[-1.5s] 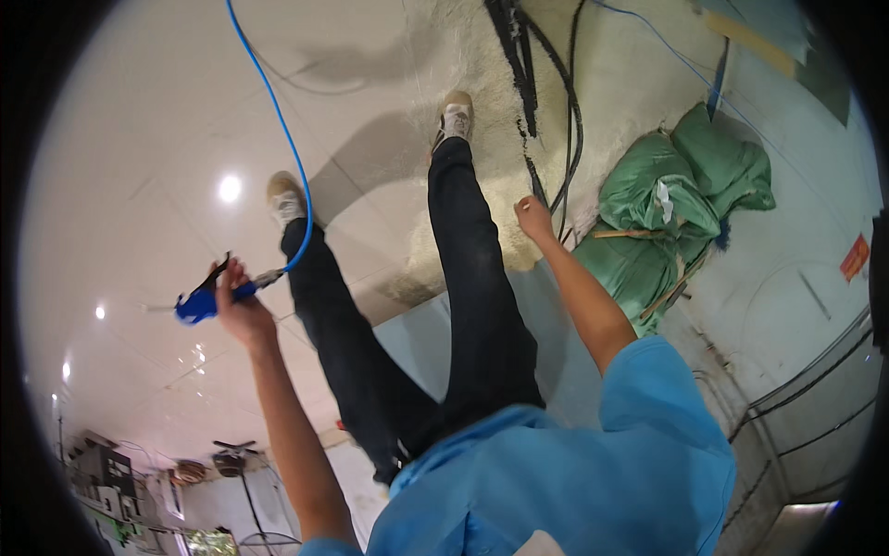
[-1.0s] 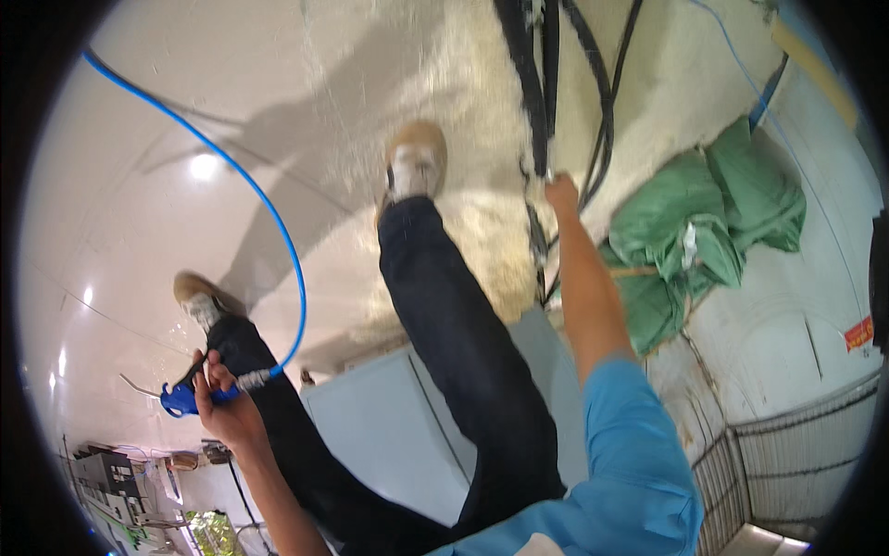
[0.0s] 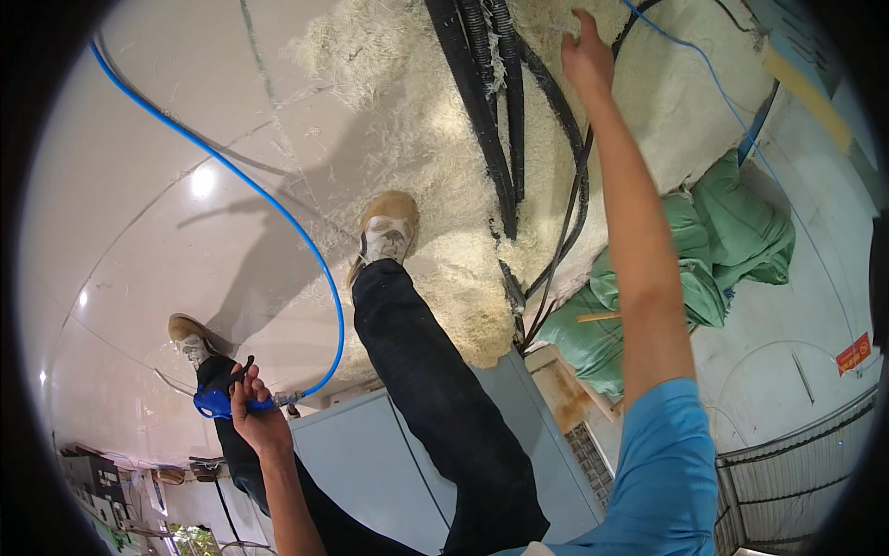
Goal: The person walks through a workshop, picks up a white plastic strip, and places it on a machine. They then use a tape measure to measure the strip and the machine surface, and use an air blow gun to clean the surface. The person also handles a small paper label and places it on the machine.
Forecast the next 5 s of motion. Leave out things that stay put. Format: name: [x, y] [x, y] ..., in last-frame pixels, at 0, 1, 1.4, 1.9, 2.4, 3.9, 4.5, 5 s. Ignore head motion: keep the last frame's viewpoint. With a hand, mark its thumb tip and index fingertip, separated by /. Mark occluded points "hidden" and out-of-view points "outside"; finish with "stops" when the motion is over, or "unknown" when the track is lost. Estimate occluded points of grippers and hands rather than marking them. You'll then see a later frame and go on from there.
blue air blow gun with hose: [215, 403] [218, 404] [209, 460] hidden hidden outside outside outside
thin white plastic strip: hidden [531, 74] [563, 350] outside outside outside hidden hidden
left hand: [236, 384]/[236, 364] [234, 388]/[240, 371] [224, 443]/[219, 422] unknown
right hand: [565, 39]/[572, 24] [537, 82]/[539, 74] [561, 323]/[559, 333] outside outside outside outside outside

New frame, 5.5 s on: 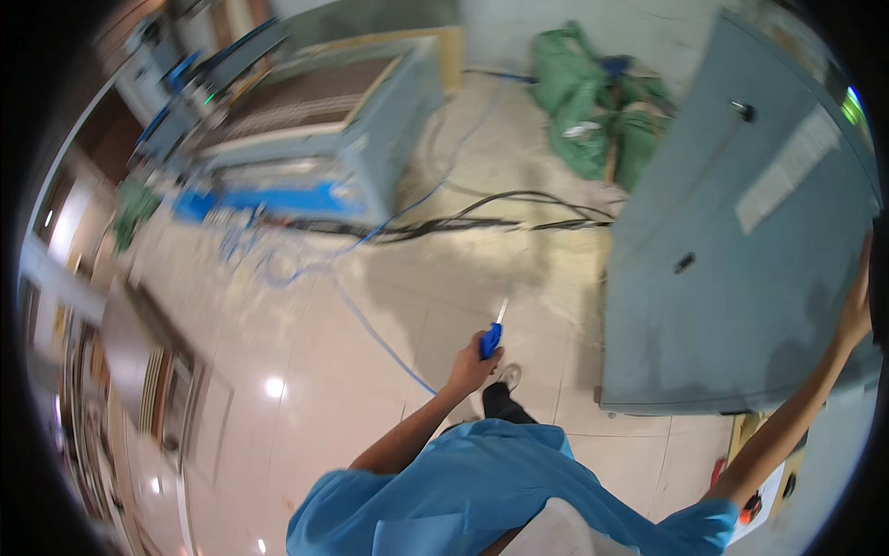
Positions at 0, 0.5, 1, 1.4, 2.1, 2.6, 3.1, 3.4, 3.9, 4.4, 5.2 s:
blue air blow gun with hose: [490, 341] [438, 424] [484, 448] [440, 462] [379, 451] [501, 425] [477, 431] [476, 358] [492, 318] stops
orange and black tape measure: [750, 506] [750, 506] [750, 506] [750, 506] [750, 506] [750, 506] [750, 506] [754, 505] [761, 500] [770, 505] [771, 509]
left hand: [499, 352]/[488, 336] [439, 448]/[428, 443] [489, 496]/[480, 483] [447, 516]/[440, 505] [395, 500]/[397, 500] [509, 494]/[506, 494] [483, 443]/[484, 440] [508, 395]/[506, 384] [731, 535]/[738, 529] [731, 514]/[736, 505] [726, 506]/[735, 496]
right hand: [864, 254]/[867, 234] [527, 435]/[524, 444] [493, 494]/[490, 467] [443, 541]/[439, 513] [441, 537]/[456, 518] [499, 504]/[482, 503] [694, 516]/[697, 506] [749, 509]/[767, 502] [750, 511]/[765, 491] [760, 511]/[778, 495] [747, 518]/[764, 505]

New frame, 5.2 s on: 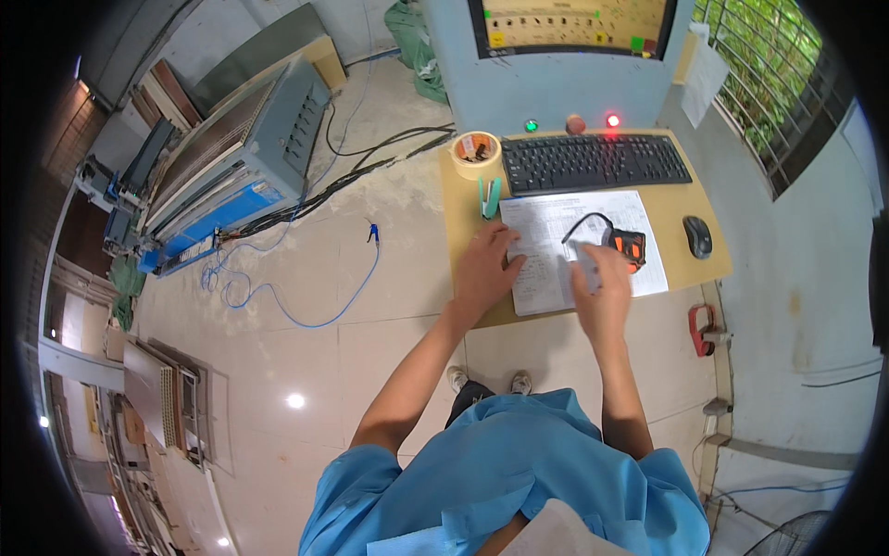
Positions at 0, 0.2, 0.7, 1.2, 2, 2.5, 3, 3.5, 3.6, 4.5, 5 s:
orange and black tape measure: [625, 249] [617, 246] [644, 255] [647, 249] [670, 251] [621, 360] [500, 381] [412, 355] [405, 351] [344, 243] [342, 190]
green stapler: [489, 197] [489, 197] [489, 197] [489, 197] [606, 256] stops
left hand: [520, 259]/[518, 239] [549, 287]/[552, 261] [560, 300]/[561, 269] [485, 169]/[467, 147] [589, 266]/[591, 239] [571, 355]/[574, 342] [484, 379]/[489, 376] [403, 344]/[409, 351] [393, 336]/[398, 345] [334, 243]/[339, 249] [334, 187]/[337, 191]
right hand: [572, 268]/[590, 240] [595, 258]/[620, 227] [626, 266]/[650, 237] [631, 251]/[657, 233] [685, 253]/[678, 239] [635, 374]/[621, 333] [498, 399]/[498, 355] [408, 354]/[407, 340] [399, 345]/[396, 334] [344, 231]/[343, 235] [330, 192]/[342, 195]

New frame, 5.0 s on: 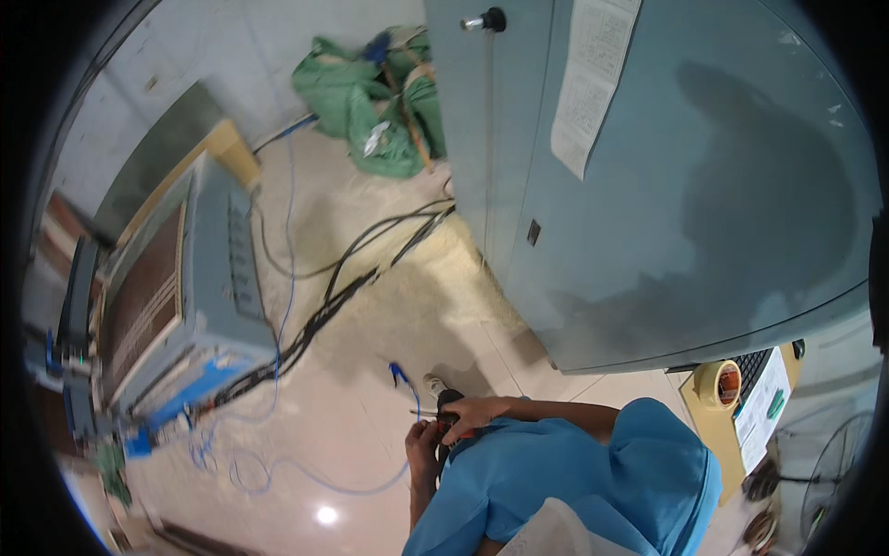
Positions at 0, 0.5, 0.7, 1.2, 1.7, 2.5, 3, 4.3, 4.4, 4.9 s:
orange and black tape measure: [457, 428] [424, 339] [433, 338] [524, 353] [534, 389] [535, 389] [542, 389] [521, 365] [507, 364] [494, 387]
long folded paper label strip: [590, 76] [590, 76] [590, 76] [590, 76] [590, 76] [590, 76] [590, 76] [580, 122] [550, 139] [440, 99]
left hand: [431, 421]/[433, 422] [369, 300]/[369, 302] [393, 281]/[394, 281] [520, 304]/[520, 301] [538, 337]/[541, 338] [538, 335]/[541, 336] [540, 321]/[547, 322] [520, 183]/[527, 177] [502, 182]/[506, 167] [455, 151]/[429, 139]
right hand: [450, 443]/[447, 425] [404, 337]/[402, 331] [412, 323]/[410, 326] [516, 321]/[507, 332] [534, 356]/[518, 363] [533, 353]/[518, 371] [541, 353]/[526, 372] [516, 343]/[514, 357] [503, 343]/[503, 358] [468, 358]/[476, 370]

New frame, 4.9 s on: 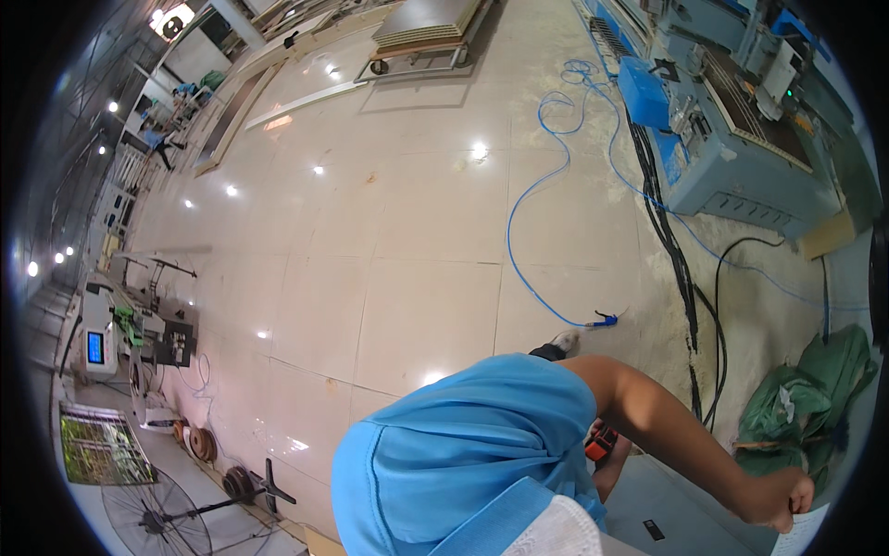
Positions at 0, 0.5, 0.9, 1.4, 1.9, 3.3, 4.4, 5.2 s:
orange and black tape measure: [600, 441] [596, 450] [604, 489] [582, 528] [591, 515] outside outside [558, 493]
left hand: [778, 530]/[794, 514] [786, 537]/[796, 525] [779, 537]/[784, 534] [769, 533]/[769, 533] [761, 539]/[758, 541] [734, 532]/[734, 534] outside [615, 452]/[610, 452]
right hand: [639, 437]/[624, 435] [629, 427]/[614, 426] [639, 482]/[625, 468] [611, 538]/[609, 520] [617, 531]/[617, 511] outside outside [589, 506]/[585, 495]

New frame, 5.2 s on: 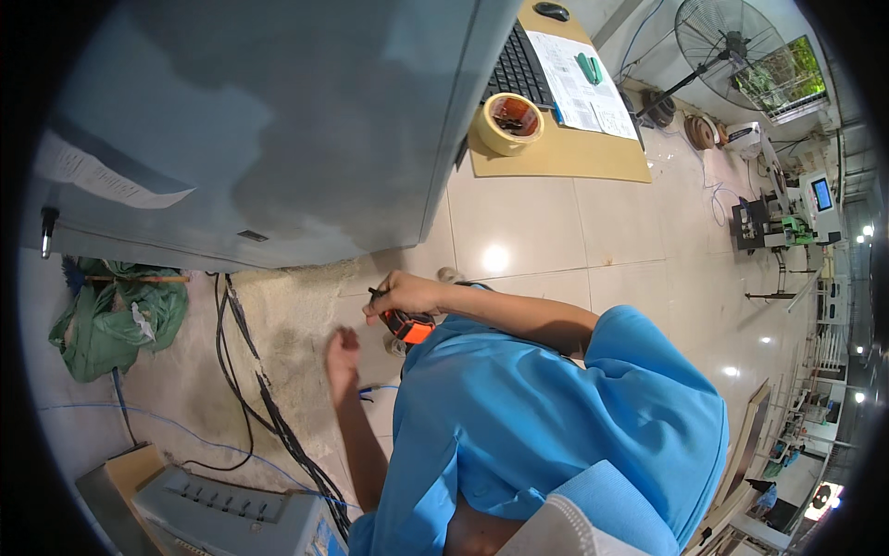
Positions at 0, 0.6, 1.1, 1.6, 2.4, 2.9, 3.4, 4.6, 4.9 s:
orange and black tape measure: [407, 322] [555, 287] [572, 274] [568, 269] [576, 270] [568, 280] [570, 277] [546, 271] [499, 290]
left hand: [337, 331]/[342, 327] [505, 280]/[504, 278] [538, 272]/[533, 273] [532, 274]/[528, 277] [548, 273]/[540, 276] [538, 285]/[532, 287] [545, 280]/[538, 280] [505, 280]/[503, 281] [442, 317]/[442, 312]
right hand: [365, 312]/[372, 320] [536, 283]/[536, 279] [563, 271]/[562, 278] [567, 260]/[568, 270] [574, 262]/[573, 271] [568, 268]/[568, 277] [568, 270]/[569, 280] [536, 275]/[537, 288] [466, 290]/[463, 306]

